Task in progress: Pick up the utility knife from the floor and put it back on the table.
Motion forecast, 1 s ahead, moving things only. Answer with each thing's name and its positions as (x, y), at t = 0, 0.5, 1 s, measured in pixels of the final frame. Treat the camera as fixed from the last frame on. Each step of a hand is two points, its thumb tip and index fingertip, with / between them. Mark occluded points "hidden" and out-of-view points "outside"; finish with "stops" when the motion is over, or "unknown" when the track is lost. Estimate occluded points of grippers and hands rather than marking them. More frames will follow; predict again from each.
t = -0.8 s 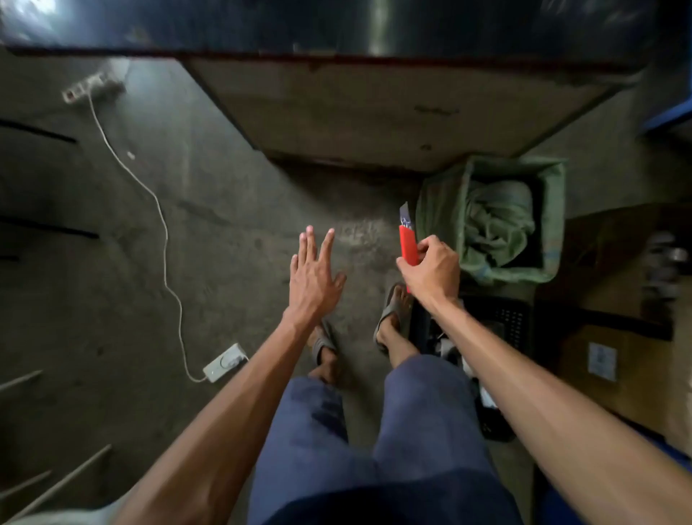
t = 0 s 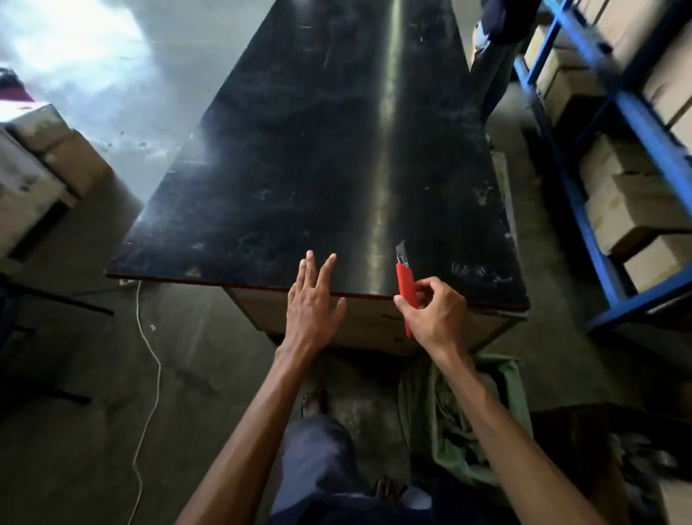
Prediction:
red utility knife: (407, 285) (365, 215) (347, 220)
left hand: (341, 298)/(330, 253) (314, 222)/(308, 190) (312, 225)/(301, 203)
right hand: (395, 294)/(414, 290) (356, 220)/(370, 221) (339, 222)/(353, 223)

